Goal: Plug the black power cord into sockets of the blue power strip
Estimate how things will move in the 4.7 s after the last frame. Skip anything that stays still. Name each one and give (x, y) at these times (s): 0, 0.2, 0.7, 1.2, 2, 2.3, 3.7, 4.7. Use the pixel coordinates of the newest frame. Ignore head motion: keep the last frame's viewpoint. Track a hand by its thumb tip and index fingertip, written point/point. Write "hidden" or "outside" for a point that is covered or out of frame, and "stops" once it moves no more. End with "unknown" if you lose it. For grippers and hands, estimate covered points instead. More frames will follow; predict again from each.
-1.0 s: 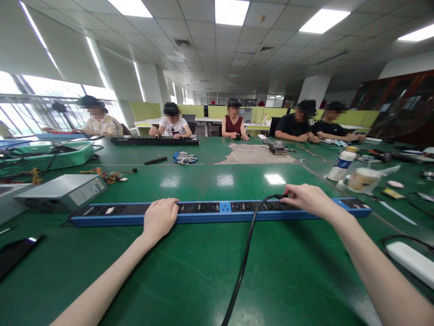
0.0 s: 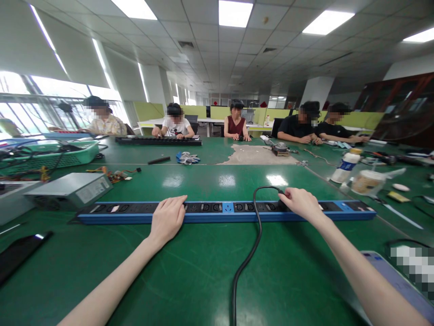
black power cord with plug: (258, 241) (257, 240) (257, 240) (256, 239) hidden hidden hidden (330, 274)
left hand: (184, 207)/(190, 197) (199, 213)/(206, 200) (204, 217)/(212, 204) stops
right hand: (280, 194)/(289, 200) (278, 195)/(286, 200) (280, 192)/(279, 199) (280, 195)/(279, 201) unknown

